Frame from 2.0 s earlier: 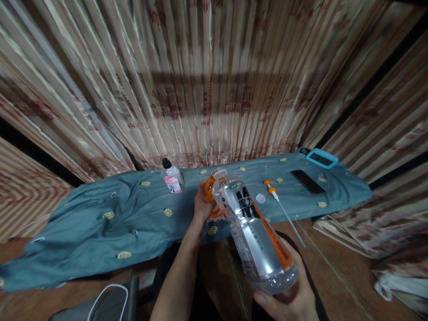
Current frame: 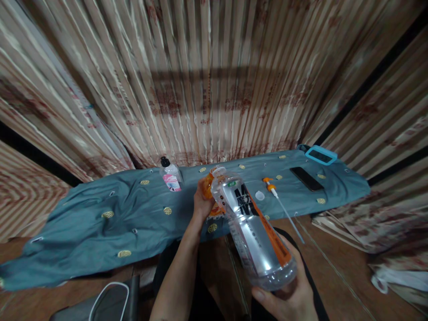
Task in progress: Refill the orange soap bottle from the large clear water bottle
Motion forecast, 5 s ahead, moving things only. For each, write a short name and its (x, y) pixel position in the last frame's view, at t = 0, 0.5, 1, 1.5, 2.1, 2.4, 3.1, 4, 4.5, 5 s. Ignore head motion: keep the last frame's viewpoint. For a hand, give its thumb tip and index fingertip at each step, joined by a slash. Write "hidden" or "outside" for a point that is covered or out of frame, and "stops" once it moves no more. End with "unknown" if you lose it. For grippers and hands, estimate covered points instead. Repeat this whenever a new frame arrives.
right hand: (252, 282)/(270, 237) (252, 282)/(272, 238) (252, 283)/(272, 238) (250, 284)/(271, 238) (251, 283)/(271, 238) (251, 283)/(272, 238) (254, 294)/(270, 238) (253, 285)/(271, 238) stops

